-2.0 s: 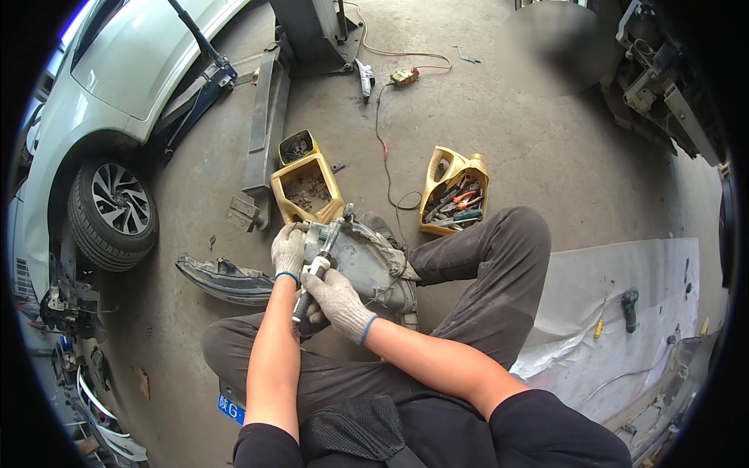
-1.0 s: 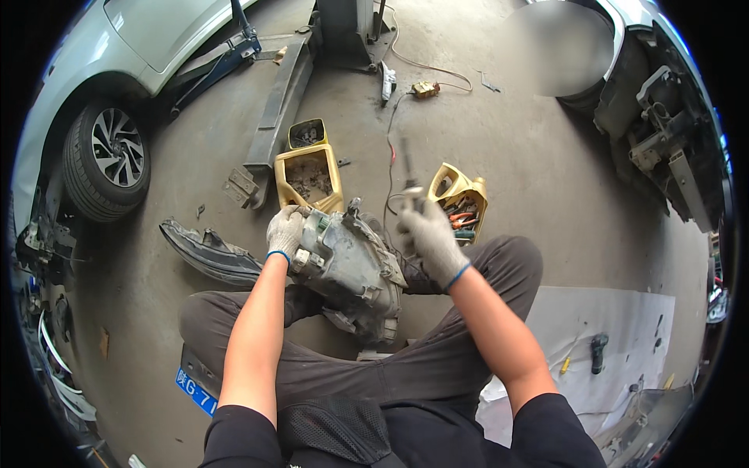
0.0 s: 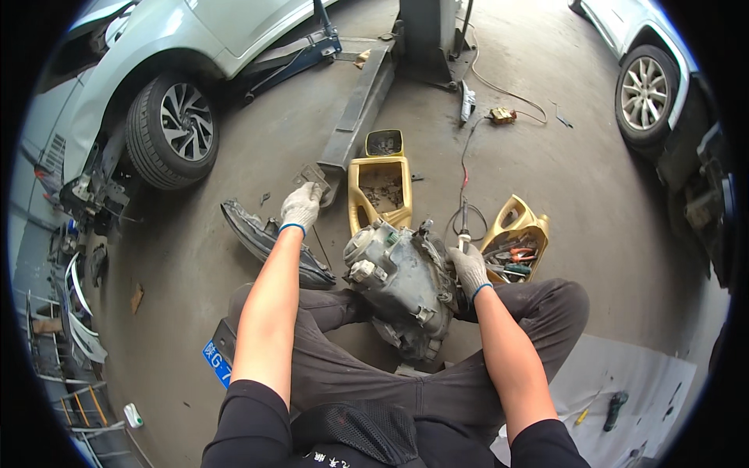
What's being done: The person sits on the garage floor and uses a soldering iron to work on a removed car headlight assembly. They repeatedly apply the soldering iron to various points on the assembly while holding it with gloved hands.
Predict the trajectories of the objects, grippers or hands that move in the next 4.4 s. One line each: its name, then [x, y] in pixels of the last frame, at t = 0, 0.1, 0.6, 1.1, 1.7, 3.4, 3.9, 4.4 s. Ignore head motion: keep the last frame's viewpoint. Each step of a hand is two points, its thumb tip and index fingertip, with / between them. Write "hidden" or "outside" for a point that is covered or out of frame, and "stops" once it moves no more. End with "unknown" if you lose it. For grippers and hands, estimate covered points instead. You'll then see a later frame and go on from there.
grey car headlight assembly: [400, 289] [400, 289] [394, 292] [390, 279] [373, 269] [398, 288] stops
soldering iron: [465, 240] [462, 243] [444, 246] [447, 245] [407, 233] [430, 247] stops
thin black plastic welding rod: [316, 234] [319, 232] [333, 221] hidden hidden hidden hidden hidden
left hand: [319, 189]/[313, 186] [325, 194]/[316, 188] [336, 242]/[355, 246] [347, 236]/[363, 227] [327, 228]/[334, 222] [372, 221]/[371, 214] stops
right hand: [450, 251]/[452, 258] [448, 252]/[451, 259] [437, 256]/[438, 257] [428, 262]/[446, 263] [394, 251]/[414, 246] [420, 275]/[442, 256] stops

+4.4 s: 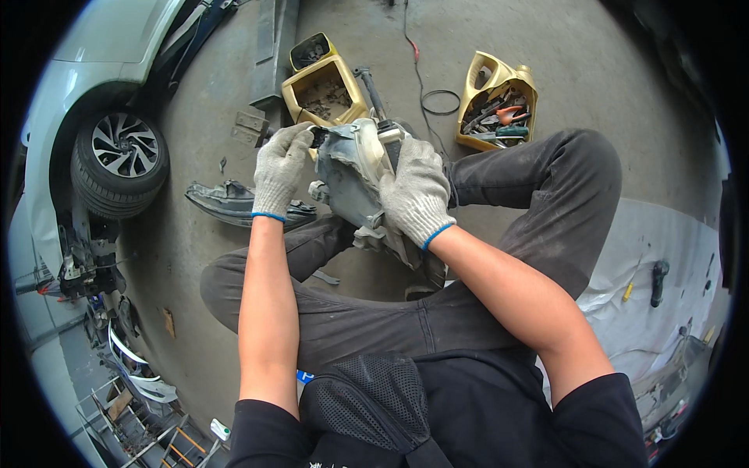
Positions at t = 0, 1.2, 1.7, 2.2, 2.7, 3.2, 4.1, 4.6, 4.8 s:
grey car headlight assembly: [360, 197] [347, 177] [368, 199] [374, 199] [374, 197] [373, 196] [365, 202] stops
soldering iron: [390, 135] [421, 148] [414, 61] [415, 139] [405, 141] [389, 116] [396, 117] [366, 147] [368, 145]
thin black plastic welding rod: hidden [286, 137] [273, 251] [327, 256] [327, 250] [321, 245] [303, 229] [293, 213] [293, 214]
left hand: [307, 134]/[308, 127] [288, 147]/[287, 150] [283, 218]/[296, 221] [326, 214]/[334, 220] [326, 210]/[334, 214] [321, 209]/[333, 204] [293, 200]/[300, 190] [281, 200]/[287, 189] [283, 200]/[289, 188]
right hand: [390, 173]/[406, 142] [405, 182]/[422, 158] [418, 102]/[431, 73] [422, 161]/[432, 138] [418, 159]/[424, 146] [426, 141]/[408, 113] [395, 161]/[402, 120] [386, 159]/[383, 134] [393, 149]/[388, 128]

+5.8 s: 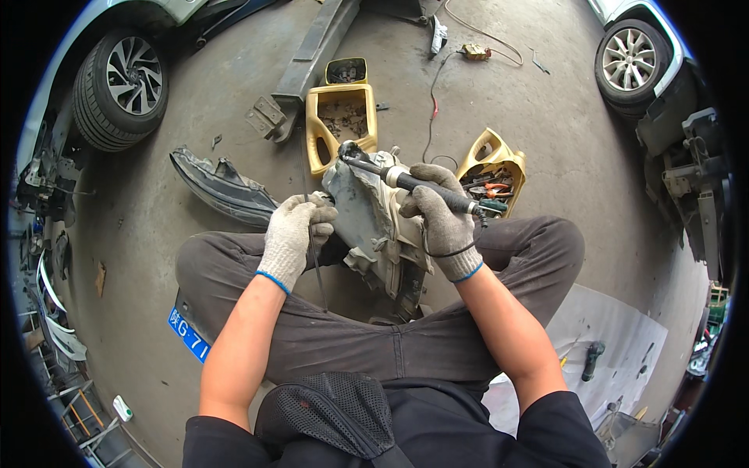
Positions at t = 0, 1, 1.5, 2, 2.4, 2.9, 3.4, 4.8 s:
soldering iron: [397, 177] [433, 165] [422, 165] [413, 169] [410, 169] [409, 169] [412, 167] [414, 165]
thin black plastic welding rod: [314, 242] [320, 229] [325, 238] [327, 235] [328, 235] [330, 237] [339, 234] [331, 234]
left hand: [312, 206]/[319, 202] [323, 214]/[334, 217] [336, 213]/[346, 214] [339, 210]/[348, 210] [340, 208]/[349, 210] [338, 207]/[347, 205] [345, 184]/[355, 187] [337, 181]/[349, 185]
right hand: [422, 190]/[415, 170] [449, 187]/[453, 160] [446, 188]/[442, 159] [435, 190]/[431, 163] [432, 190]/[428, 163] [431, 188]/[427, 163] [434, 181]/[428, 159] [439, 177]/[433, 157]

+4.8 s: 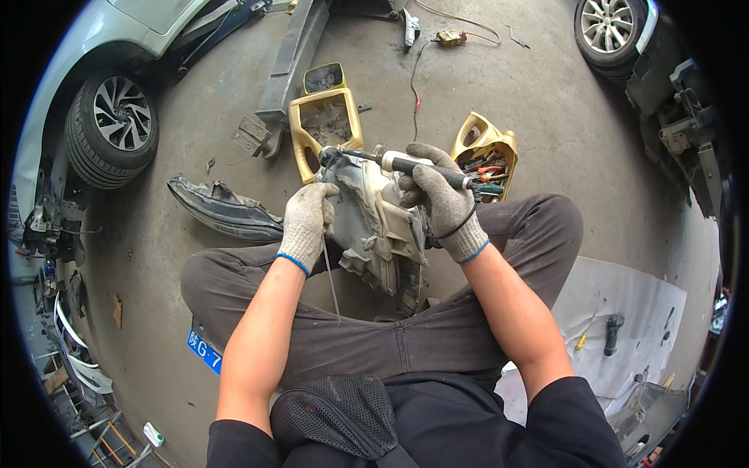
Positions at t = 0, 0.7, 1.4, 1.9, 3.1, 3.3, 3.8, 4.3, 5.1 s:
thin black plastic welding rod: [324, 240] [324, 240] [325, 242] [325, 245] [328, 244] [331, 245] [344, 241] stops
left hand: [322, 187]/[335, 190] [327, 186]/[338, 191] [329, 185]/[341, 191] [331, 184]/[344, 191] [336, 185]/[346, 193] [338, 185]/[349, 192] [349, 182]/[354, 192] stops
right hand: [417, 169]/[411, 150] [420, 166]/[412, 149] [420, 166]/[410, 149] [422, 164]/[412, 148] [423, 163]/[413, 148] [426, 163]/[416, 146] [433, 162]/[422, 144] stops

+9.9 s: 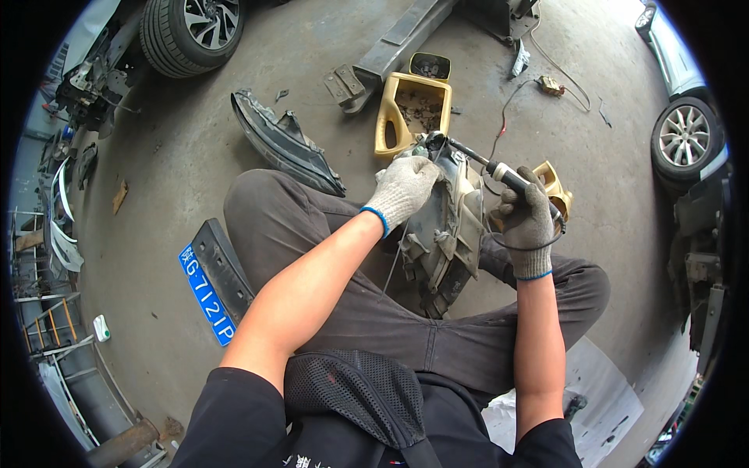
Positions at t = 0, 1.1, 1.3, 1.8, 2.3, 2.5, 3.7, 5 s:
left hand: [435, 169]/[433, 179] [429, 168]/[428, 177] [428, 168]/[427, 176] [428, 169]/[427, 176] [431, 170]/[427, 176] [432, 170]/[428, 176] [428, 166]/[422, 159] [426, 167]/[421, 158]

